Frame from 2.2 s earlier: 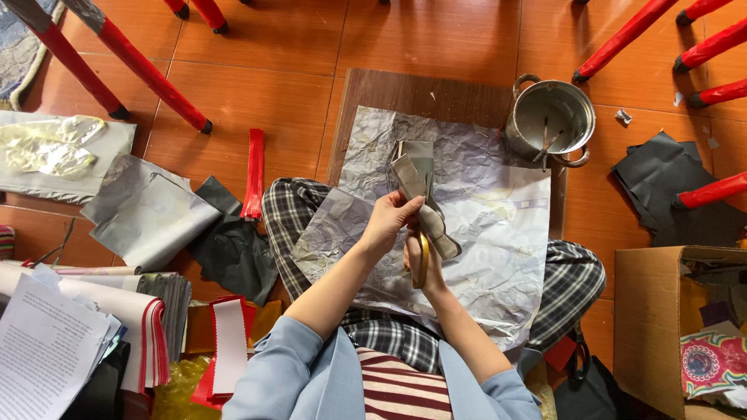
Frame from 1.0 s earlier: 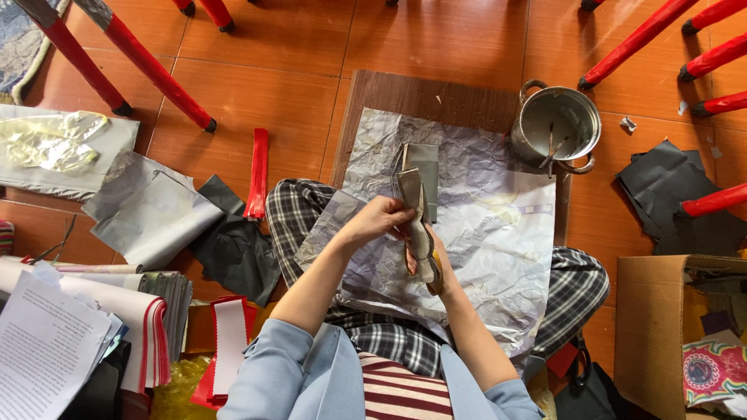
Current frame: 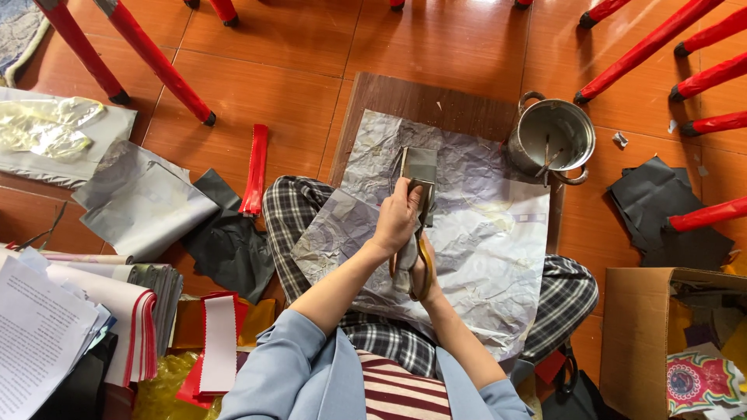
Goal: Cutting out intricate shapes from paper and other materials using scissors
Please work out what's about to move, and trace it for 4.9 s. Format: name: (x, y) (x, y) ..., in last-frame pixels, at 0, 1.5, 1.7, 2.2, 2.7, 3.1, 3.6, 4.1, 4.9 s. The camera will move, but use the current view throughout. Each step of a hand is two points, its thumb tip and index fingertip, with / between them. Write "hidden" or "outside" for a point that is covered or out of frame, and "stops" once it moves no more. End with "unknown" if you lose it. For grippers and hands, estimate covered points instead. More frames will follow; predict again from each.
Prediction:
gold-handled scissors: (421, 243) (421, 239) (419, 242) (416, 246) (434, 236) (452, 235) (447, 236) (416, 239) (417, 242)
scalloped gray paper cutout: (411, 233) (418, 256) (391, 236) (365, 230) (396, 206) (400, 208) (420, 219) (404, 212) (396, 222)
left hand: (421, 187)/(416, 191) (423, 206)/(419, 206) (413, 198)/(411, 194) (403, 223)/(403, 220) (368, 174)/(363, 168) (365, 186)/(360, 174) (414, 222)/(409, 222) (420, 203)/(414, 199) (412, 209)/(411, 205)
right hand: (405, 241)/(402, 229) (419, 229)/(412, 239) (402, 243)/(405, 234) (404, 257)/(403, 248) (406, 246)/(420, 224) (423, 232)/(443, 221) (425, 231)/(444, 217) (402, 243)/(406, 226) (411, 242)/(400, 232)

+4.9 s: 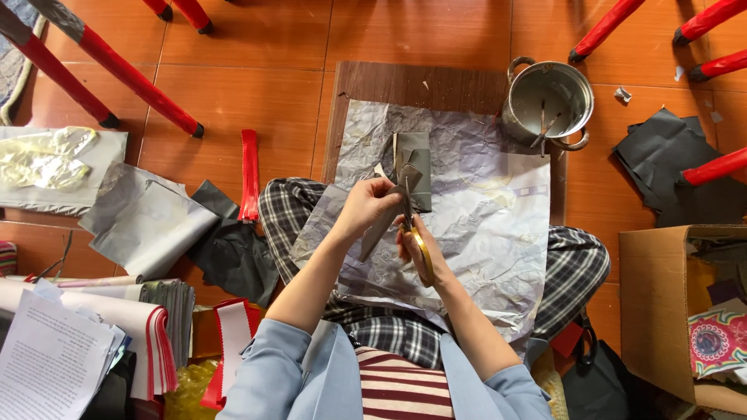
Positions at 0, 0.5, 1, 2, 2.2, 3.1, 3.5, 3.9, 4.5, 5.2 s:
gold-handled scissors: (412, 231) (413, 232) (439, 219) (458, 215) (424, 242) (420, 230) (417, 232) (420, 230) (418, 229) (436, 237)
scalloped gray paper cutout: (389, 213) (387, 212) (399, 228) (398, 198) (393, 164) (429, 192) (426, 205) (426, 201) (417, 188) (389, 225)
left hand: (403, 198)/(402, 194) (403, 200)/(402, 197) (417, 224)/(417, 219) (365, 186)/(371, 177) (351, 157)/(351, 142) (411, 194)/(405, 185) (406, 191)/(404, 189) (408, 190)/(403, 189) (397, 175)/(396, 172) (392, 181)/(396, 186)
right hand: (405, 232)/(395, 222) (397, 229)/(396, 232) (413, 223)/(427, 204) (430, 215)/(447, 202) (402, 236)/(412, 220) (403, 222)/(404, 226) (402, 233)/(398, 226) (401, 232)/(405, 232) (401, 236)/(408, 229) (452, 240)/(421, 229)

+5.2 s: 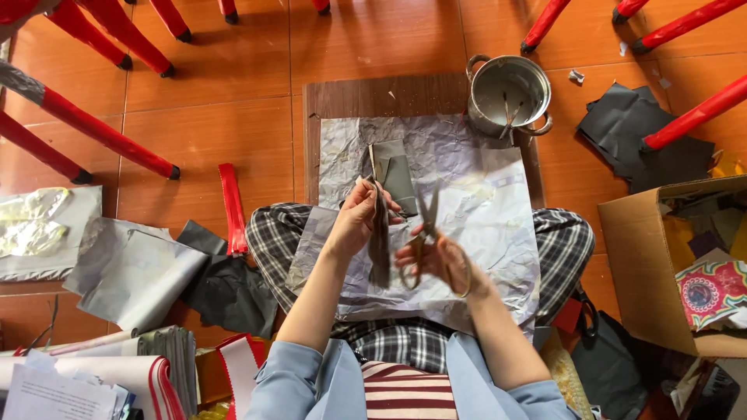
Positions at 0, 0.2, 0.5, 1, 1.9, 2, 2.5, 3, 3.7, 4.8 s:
gold-handled scissors: (427, 237) (417, 240) (417, 242) (424, 239) (425, 239) (426, 237) (420, 241) (426, 237) (449, 231) (605, 172)
scalloped gray paper cutout: (379, 233) (375, 228) (392, 222) (395, 223) (393, 228) (393, 227) (389, 226) (396, 233) (399, 219) (564, 162)
rectangular folded gray paper: (396, 177) (396, 177) (396, 177) (396, 177) (396, 177) (396, 177) (396, 177) (396, 177) (396, 177) (392, 162)
left hand: (375, 190)/(380, 194) (372, 188)/(375, 192) (365, 191)/(368, 192) (389, 199)/(380, 189) (377, 200)/(377, 195) (377, 199)/(376, 194) (379, 213)/(378, 200) (397, 225)/(392, 213) (382, 192)/(374, 188) (419, 193)/(406, 167)
right hand: (443, 236)/(411, 231) (412, 260)/(402, 235) (389, 259)/(399, 231) (392, 258)/(407, 229) (401, 251)/(410, 228) (401, 249)/(409, 228) (396, 252)/(405, 231) (407, 243)/(414, 229) (421, 243)/(433, 222) (578, 177)/(600, 167)

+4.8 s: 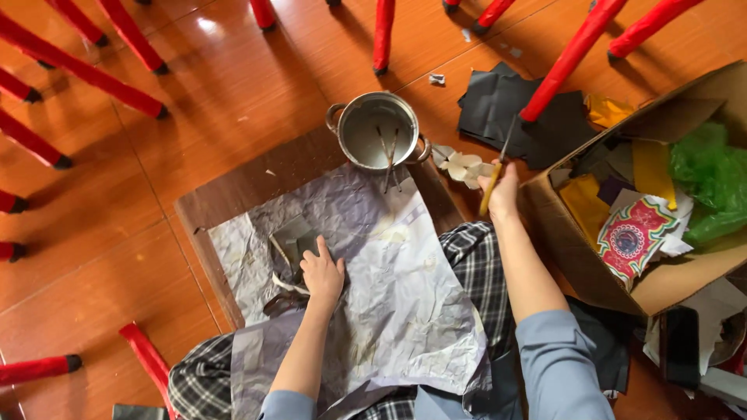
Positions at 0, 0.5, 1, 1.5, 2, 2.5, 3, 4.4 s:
gold-handled scissors: (497, 167) (497, 180) (504, 188) (499, 194) stops
rectangular folded gray paper: (299, 245) (295, 244) (270, 241) (316, 287) (303, 353) (290, 360) (283, 334) (319, 239)
left hand: (340, 259)/(317, 240) (322, 260)/(321, 246) (268, 266)/(256, 249) (309, 314)/(275, 288) (284, 330)/(291, 329) (270, 347)/(278, 350) (269, 321)/(280, 328) (294, 265)/(297, 261)
right hand: (479, 177)/(493, 161) (487, 189)/(499, 179) (492, 201)/(505, 201) (338, 283)/(332, 270) (309, 355)/(307, 352) (318, 264)/(319, 276) (302, 339)/(279, 316) (346, 230)/(343, 231)

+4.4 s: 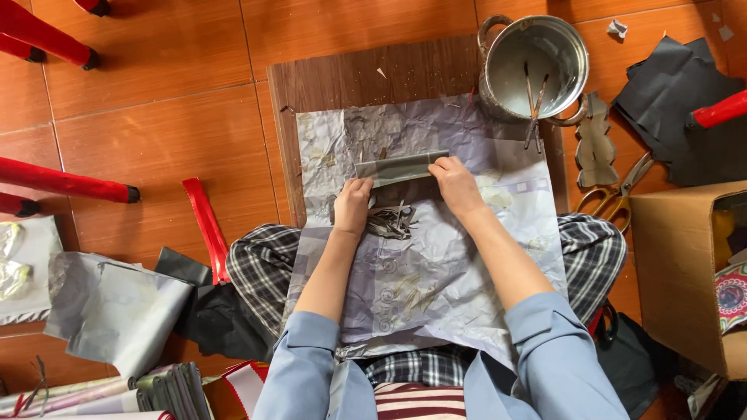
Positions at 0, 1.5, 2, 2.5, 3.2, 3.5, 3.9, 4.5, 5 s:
rectangular folded gray paper: (402, 169) (401, 168) (393, 168) (395, 165) (410, 163) (412, 165) (414, 167) (382, 169) (348, 209)
left hand: (367, 186)/(371, 183) (370, 185)/(372, 185) (358, 172)/(355, 173) (358, 168)/(355, 163) (390, 178)/(398, 155) (388, 180)/(402, 156) (388, 177)/(397, 155) (348, 182)/(337, 144) (388, 194)/(401, 201)
right hand: (434, 171)/(430, 170) (426, 186)/(415, 177) (423, 162)/(429, 159) (426, 150)/(434, 152) (425, 150)/(435, 150) (422, 149)/(430, 147) (430, 182)/(431, 165) (400, 174)/(417, 172) (417, 222)/(420, 228)

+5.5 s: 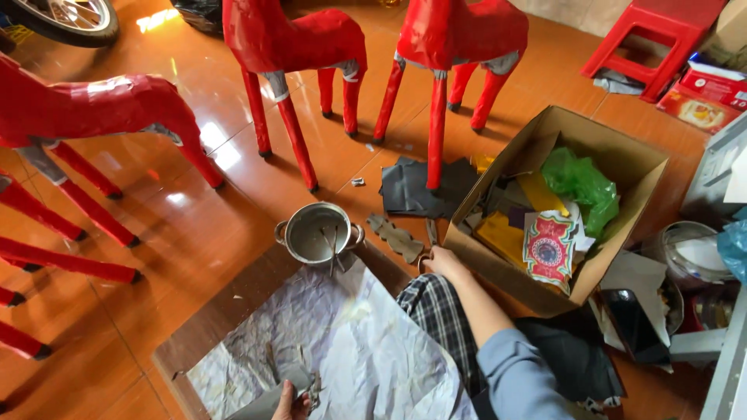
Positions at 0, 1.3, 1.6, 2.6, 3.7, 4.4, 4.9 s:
gold-handled scissors: (433, 249) (435, 250) (395, 270) (351, 361) outside stops
rectangular folded gray paper: (268, 401) outside outside outside outside outside outside
left hand: (289, 379)/(297, 383) (279, 404)/(281, 411) (279, 415)/(275, 411) outside outside (289, 418)/(283, 419) (289, 419)/(289, 417)
right hand: (423, 261)/(429, 261) (436, 249)/(442, 233) (380, 313)/(368, 293) (336, 380)/(332, 374) outside outside outside

